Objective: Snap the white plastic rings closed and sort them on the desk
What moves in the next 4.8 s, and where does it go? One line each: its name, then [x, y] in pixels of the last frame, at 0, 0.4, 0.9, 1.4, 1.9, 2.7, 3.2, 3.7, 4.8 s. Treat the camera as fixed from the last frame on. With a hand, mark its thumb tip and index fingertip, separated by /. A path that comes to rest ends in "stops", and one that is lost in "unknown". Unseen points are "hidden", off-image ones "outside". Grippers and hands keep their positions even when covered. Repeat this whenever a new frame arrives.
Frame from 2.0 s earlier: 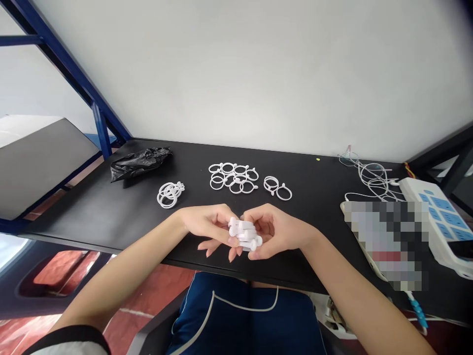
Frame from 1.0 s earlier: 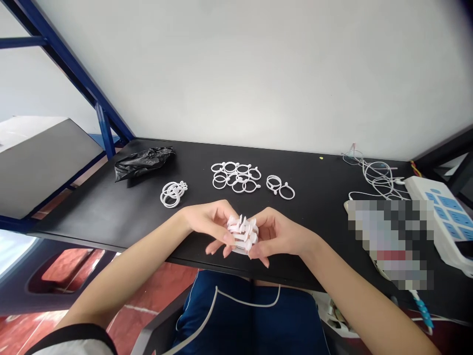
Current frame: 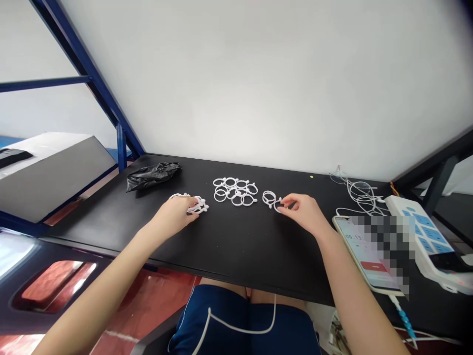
bunch of white plastic rings: hidden hidden [268, 196] [269, 198] [271, 198] [268, 195] [268, 197] [259, 193] [251, 202]
white plastic ring: [281, 205] [280, 188] [269, 194] hidden hidden hidden hidden hidden hidden
left hand: [196, 213]/[196, 210] [197, 206]/[194, 200] [242, 205]/[238, 205] [235, 203]/[234, 208] [243, 197]/[244, 200] [249, 198]/[241, 202] [246, 215]/[241, 217] [258, 198]/[259, 196] [259, 203]/[259, 207]
right hand: [279, 208]/[280, 206] [284, 196]/[280, 199] [272, 203]/[270, 206] [271, 206]/[273, 206] [270, 201]/[274, 208] [266, 198]/[269, 206] [265, 197]/[268, 206] [263, 199]/[261, 197] [258, 200]/[261, 207]

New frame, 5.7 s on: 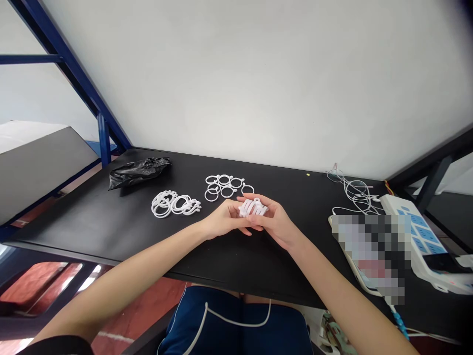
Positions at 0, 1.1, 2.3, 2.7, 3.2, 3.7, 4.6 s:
bunch of white plastic rings: [252, 208] [243, 213] [239, 248] [255, 287] [240, 242] [211, 211] [210, 219]
left hand: [259, 222]/[262, 219] [251, 217]/[254, 230] [237, 263]/[236, 277] [244, 306]/[248, 327] [242, 254]/[235, 270] [213, 218]/[213, 215] [207, 183]/[210, 185]
right hand: [248, 218]/[243, 197] [256, 216]/[256, 217] [248, 277]/[248, 258] [277, 326]/[277, 303] [258, 261]/[249, 231] [257, 199]/[256, 198] [235, 197]/[237, 201]

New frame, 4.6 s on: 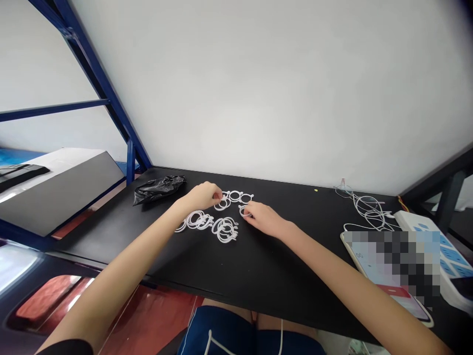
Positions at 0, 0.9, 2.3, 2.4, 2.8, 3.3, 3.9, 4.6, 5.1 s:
bunch of white plastic rings: [243, 210] [242, 190] [253, 212] [253, 214] [250, 210] [247, 207] [247, 206] [257, 226] [259, 252]
left hand: [219, 199]/[221, 202] [225, 203]/[223, 208] [258, 221]/[253, 228] [256, 218]/[252, 225] [245, 198]/[250, 207] [255, 211]/[253, 210] [259, 219]/[260, 217] [267, 244]/[271, 247] [264, 268]/[275, 287]
right hand: [245, 213]/[247, 217] [243, 196]/[243, 200] [256, 206]/[258, 216] [263, 200]/[261, 211] [255, 211]/[254, 218] [254, 220]/[250, 218] [258, 216]/[260, 207] [250, 229]/[250, 219] [270, 285]/[255, 237]

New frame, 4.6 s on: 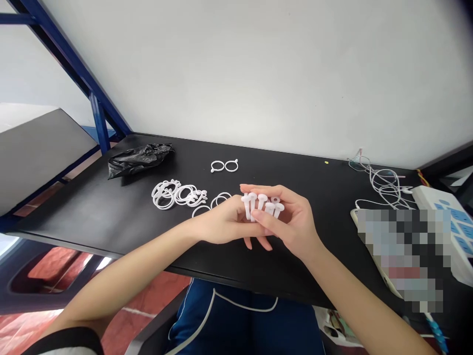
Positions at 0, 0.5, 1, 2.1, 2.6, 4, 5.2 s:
bunch of white plastic rings: [262, 206] [263, 237] [275, 261] [299, 337] [285, 275] [221, 192] hidden
white plastic ring: [217, 166] [217, 166] [217, 166] [217, 166] [217, 166] [218, 167] [260, 177]
white plastic ring: [231, 166] [231, 166] [231, 166] [231, 166] [231, 166] [233, 168] [267, 176]
left hand: [277, 230]/[279, 232] [275, 266]/[285, 285] [270, 295]/[269, 301] outside [270, 282]/[266, 310] [221, 168]/[219, 170] [263, 170]/[262, 184]
right hand: [254, 212]/[254, 198] [279, 283]/[260, 220] [291, 312]/[279, 271] unknown

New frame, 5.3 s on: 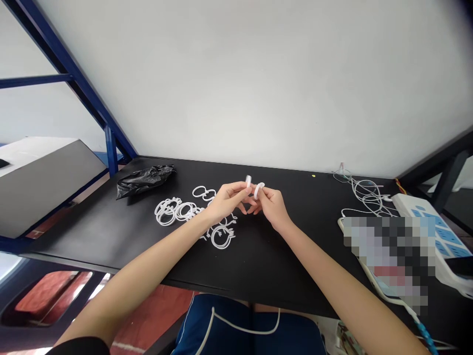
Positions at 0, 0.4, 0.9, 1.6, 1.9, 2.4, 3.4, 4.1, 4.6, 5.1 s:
bunch of white plastic rings: [222, 235] [222, 235] [222, 235] [222, 235] [222, 235] [219, 236] [279, 217] hidden hidden hidden
white plastic ring: [248, 183] [249, 189] [249, 197] [247, 186] [218, 192] hidden hidden hidden hidden hidden
white plastic ring: [258, 191] [258, 198] [259, 198] [255, 189] [220, 193] hidden hidden hidden hidden hidden
pile of white plastic rings: [167, 211] [167, 211] [167, 211] [167, 211] [167, 211] [189, 213] [258, 206] [255, 212] stops
left hand: [253, 189]/[256, 195] [251, 187]/[239, 212] [256, 198]/[261, 211] [242, 185]/[231, 204] [222, 194]/[217, 204] [184, 206]/[186, 188] [239, 187]/[241, 187] [238, 186]/[239, 185] [237, 189]/[241, 191] [241, 190]/[241, 192]
right hand: [254, 183]/[251, 197] [251, 189]/[249, 209] [251, 189]/[240, 191] [263, 182]/[254, 197] [250, 185]/[246, 187] [188, 232]/[192, 197] [275, 182]/[274, 183] [267, 201]/[260, 199] [258, 208]/[255, 207] [257, 210]/[253, 209]

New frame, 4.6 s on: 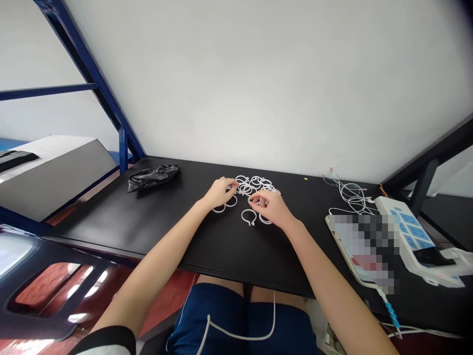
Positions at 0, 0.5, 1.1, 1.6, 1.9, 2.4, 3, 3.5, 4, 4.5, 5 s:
white plastic ring: [255, 201] [254, 204] [263, 194] [257, 195] [253, 196] [256, 192] [257, 191] [256, 190] [254, 189] [254, 190] [248, 193]
left hand: [236, 187]/[240, 189] [239, 187]/[239, 189] [262, 204]/[265, 191] [261, 204]/[258, 190] [259, 201]/[253, 194] [258, 197]/[257, 189] [255, 195]/[258, 181] [254, 194]/[260, 180] [251, 192]/[258, 180] [250, 192]/[257, 182] [243, 183]/[251, 183]
right hand: [254, 203]/[251, 202] [253, 205]/[250, 204] [253, 197]/[257, 193] [260, 189]/[257, 188] [255, 196]/[254, 192] [257, 194]/[258, 190] [260, 192]/[260, 189] [260, 192]/[257, 191] [257, 192]/[252, 189] [256, 193]/[254, 192] [251, 197]/[248, 197]

